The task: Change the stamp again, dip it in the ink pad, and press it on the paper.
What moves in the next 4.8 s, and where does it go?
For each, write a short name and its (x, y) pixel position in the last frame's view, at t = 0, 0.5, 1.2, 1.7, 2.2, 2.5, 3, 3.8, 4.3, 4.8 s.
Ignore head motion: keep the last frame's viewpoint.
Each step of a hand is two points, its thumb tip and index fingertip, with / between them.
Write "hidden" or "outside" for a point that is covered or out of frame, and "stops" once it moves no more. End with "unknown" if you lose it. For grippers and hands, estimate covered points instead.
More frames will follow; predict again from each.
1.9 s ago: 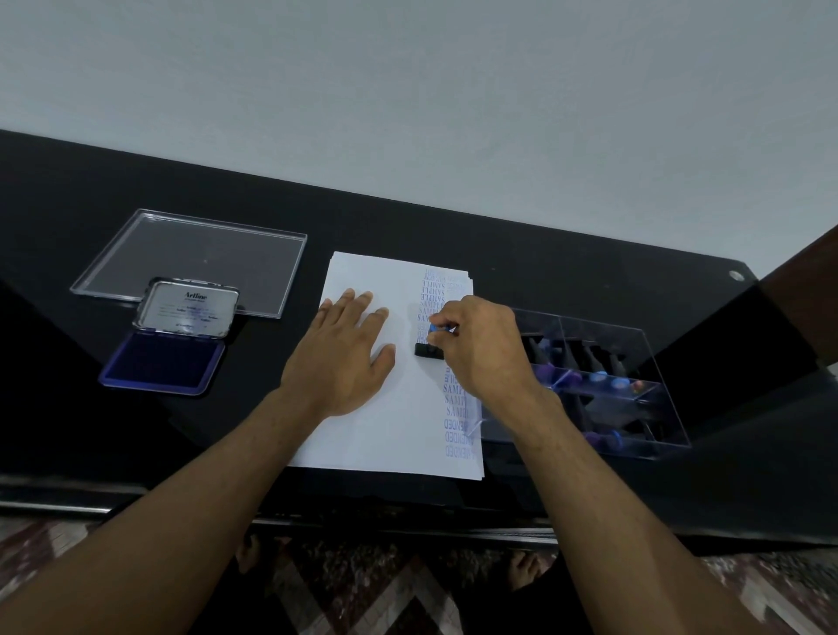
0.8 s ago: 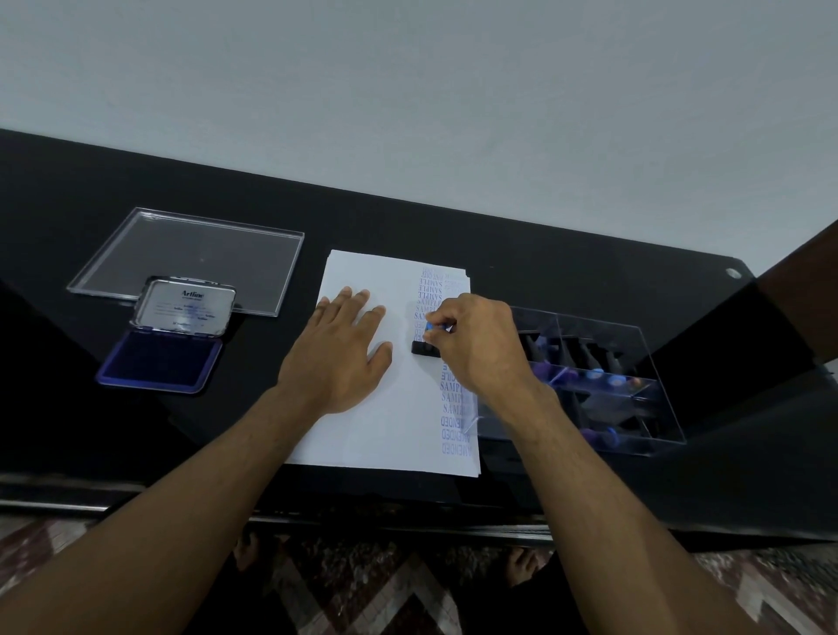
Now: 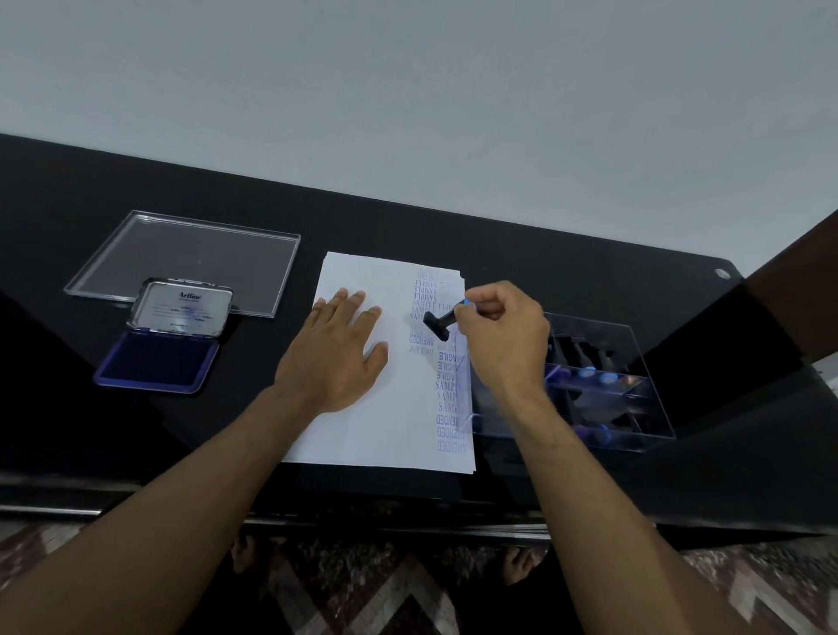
black stamp with light blue cap: (445, 321) (455, 325) (456, 322) (360, 320) (195, 326) (136, 333) (129, 332) (136, 341) (131, 348) (131, 349)
left hand: (382, 343)/(372, 309) (383, 341)/(373, 308) (384, 340)/(374, 305) (300, 342)/(283, 294) (114, 389)/(99, 340) (82, 391)/(67, 344) (88, 387)/(79, 347) stops
right hand: (467, 306)/(465, 300) (481, 313)/(480, 307) (482, 310)/(483, 301) (385, 312)/(378, 294) (196, 323)/(187, 301) (137, 325)/(132, 304) (122, 321)/(117, 302) (129, 337)/(125, 317) stops

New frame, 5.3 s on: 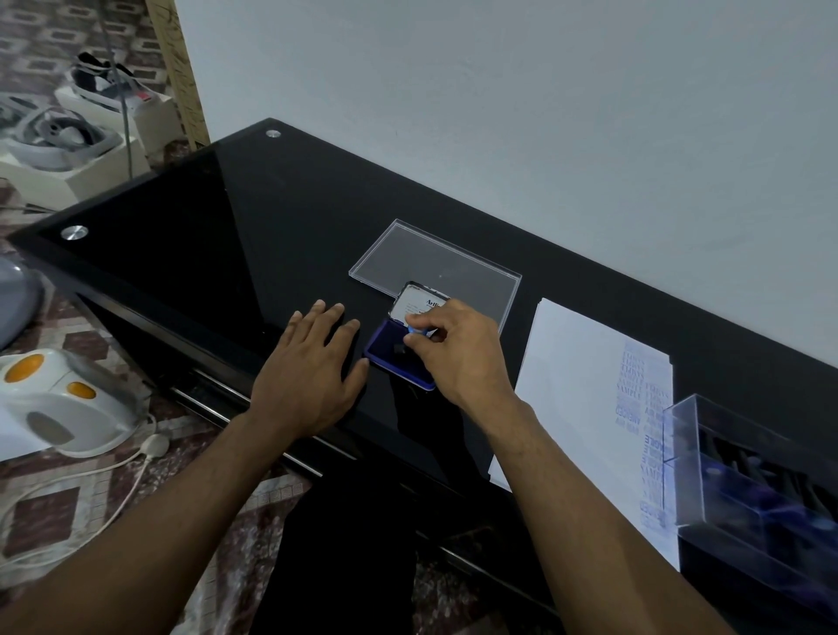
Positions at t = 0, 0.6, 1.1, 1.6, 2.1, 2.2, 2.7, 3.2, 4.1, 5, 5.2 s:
black stamp with light blue cap: (410, 340) (495, 351) (658, 428) (680, 435) (657, 428) (653, 428) stops
left hand: (367, 357)/(352, 321) (445, 362)/(428, 317) (591, 423)/(573, 373) (616, 424)/(600, 375) (601, 416)/(584, 373) stops
right hand: (411, 332)/(411, 311) (502, 344)/(506, 322) (671, 418)/(673, 402) (690, 425)/(697, 410) (667, 415)/(669, 399) (662, 416)/(666, 399) (656, 416)/(659, 399) (652, 418)/(654, 408) (655, 421)/(656, 406) (657, 418)/(657, 405) (660, 416)/(662, 403)

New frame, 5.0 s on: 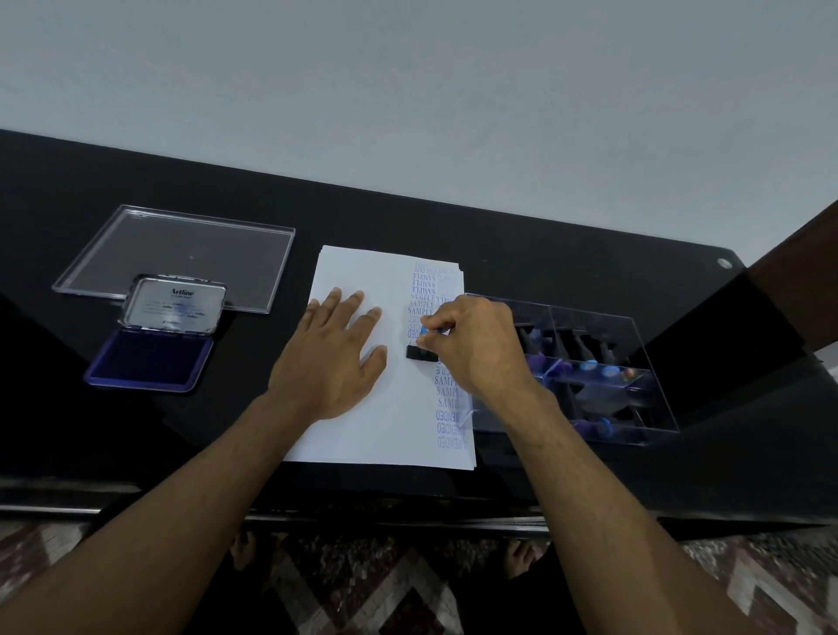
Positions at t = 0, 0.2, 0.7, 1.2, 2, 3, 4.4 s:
black stamp with light blue cap: (423, 346) (424, 345) (454, 322) (454, 324) (430, 319) (129, 328) (120, 342)
left hand: (382, 346)/(373, 307) (383, 345)/(373, 306) (381, 345)/(373, 308) (382, 345)/(374, 306) (367, 341)/(356, 293) (93, 382)/(69, 338) (83, 382)/(69, 344)
right hand: (423, 330)/(426, 317) (425, 327)/(428, 313) (479, 311)/(479, 301) (478, 309)/(478, 300) (455, 305)/(454, 293) (131, 316)/(131, 296) (117, 331)/(113, 311)

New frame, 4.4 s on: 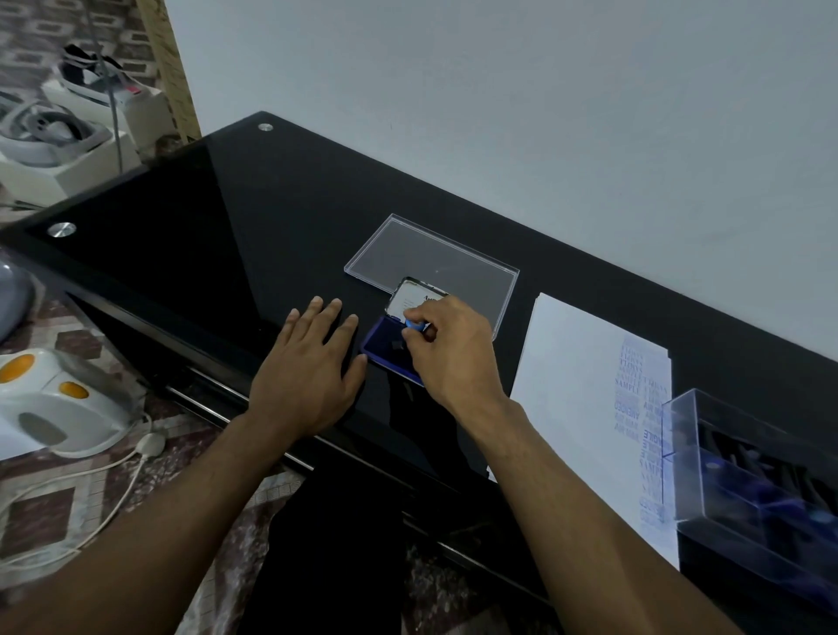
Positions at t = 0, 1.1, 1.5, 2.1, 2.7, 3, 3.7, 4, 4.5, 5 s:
black stamp with light blue cap: (407, 333) (407, 336) (407, 337) (406, 337) (484, 350) (586, 400) (678, 435) (662, 436) (649, 434) (644, 433)
left hand: (365, 352)/(349, 316) (364, 353)/(349, 316) (364, 352)/(349, 314) (364, 353)/(348, 316) (422, 361)/(411, 319) (526, 402)/(512, 352) (615, 421)/(599, 368) (605, 424)/(585, 376) (598, 420)/(583, 376) (599, 419)/(584, 374)
right hand: (411, 324)/(409, 307) (409, 324)/(407, 315) (410, 329)/(408, 323) (409, 326)/(407, 317) (488, 347)/(491, 328) (594, 392)/(597, 377) (688, 427)/(693, 406) (675, 426)/(674, 404) (661, 425)/(660, 404) (654, 423)/(652, 406)

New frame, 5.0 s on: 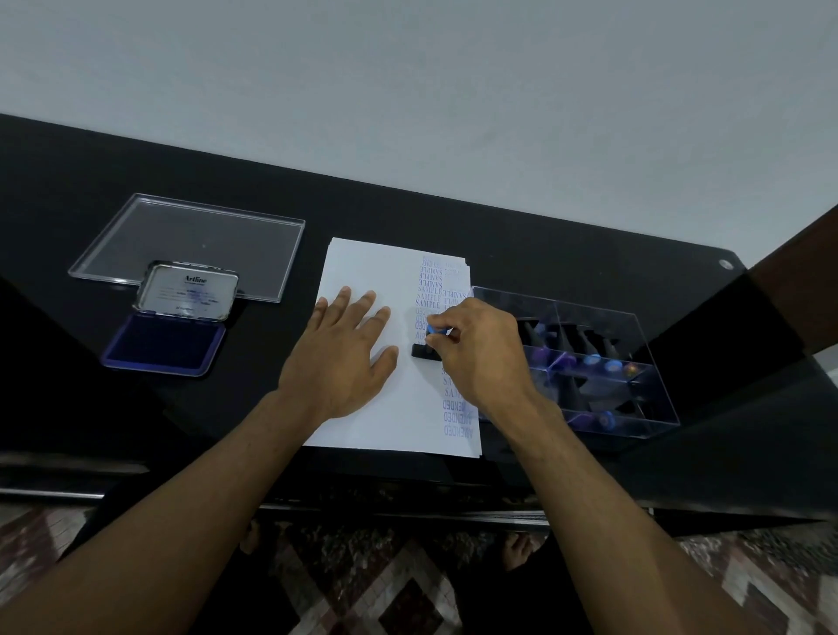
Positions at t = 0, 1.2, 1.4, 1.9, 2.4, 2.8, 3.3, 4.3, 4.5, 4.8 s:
black stamp with light blue cap: (428, 343) (428, 346) (428, 345) (427, 346) (427, 345) (447, 327) (464, 332) (513, 337) (552, 356) (567, 377)
left hand: (393, 344)/(382, 306) (392, 346)/(381, 307) (394, 345)/(382, 307) (392, 346)/(381, 308) (393, 346)/(382, 308) (394, 345)/(382, 306) (393, 346)/(381, 308) (420, 341)/(415, 299) (477, 344)/(471, 306) (522, 363)/(521, 326)
right hand: (432, 330)/(431, 316) (434, 331)/(429, 323) (435, 334)/(430, 330) (435, 334)/(428, 329) (434, 332)/(428, 325) (461, 315)/(462, 302) (490, 321)/(488, 312) (541, 334)/(541, 322) (578, 349)/(580, 336) (573, 383)/(561, 363)

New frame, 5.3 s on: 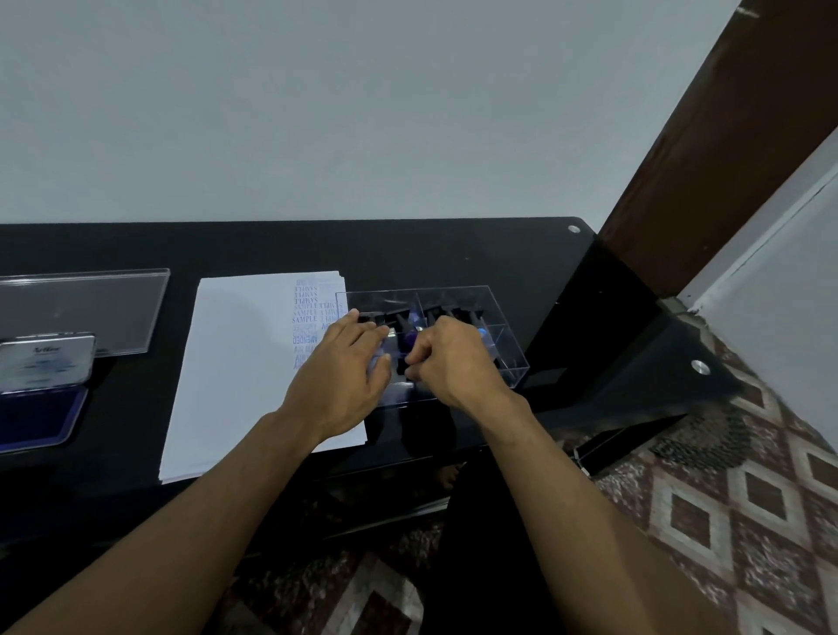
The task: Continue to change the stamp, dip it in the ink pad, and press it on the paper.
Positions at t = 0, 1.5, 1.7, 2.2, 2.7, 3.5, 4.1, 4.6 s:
black stamp with purple cap: (450, 378) (450, 378) (450, 378) (450, 372) (457, 349) (301, 340) (38, 387) outside
left hand: (385, 355)/(383, 329) (385, 355)/(384, 329) (385, 357)/(385, 330) (384, 358)/(385, 330) (384, 358)/(385, 331) (235, 369)/(223, 327) outside outside
right hand: (410, 368)/(410, 362) (449, 356)/(444, 355) (446, 363)/(440, 365) (443, 363)/(439, 363) (451, 345)/(445, 332) (295, 334)/(292, 320) (12, 389)/outside outside

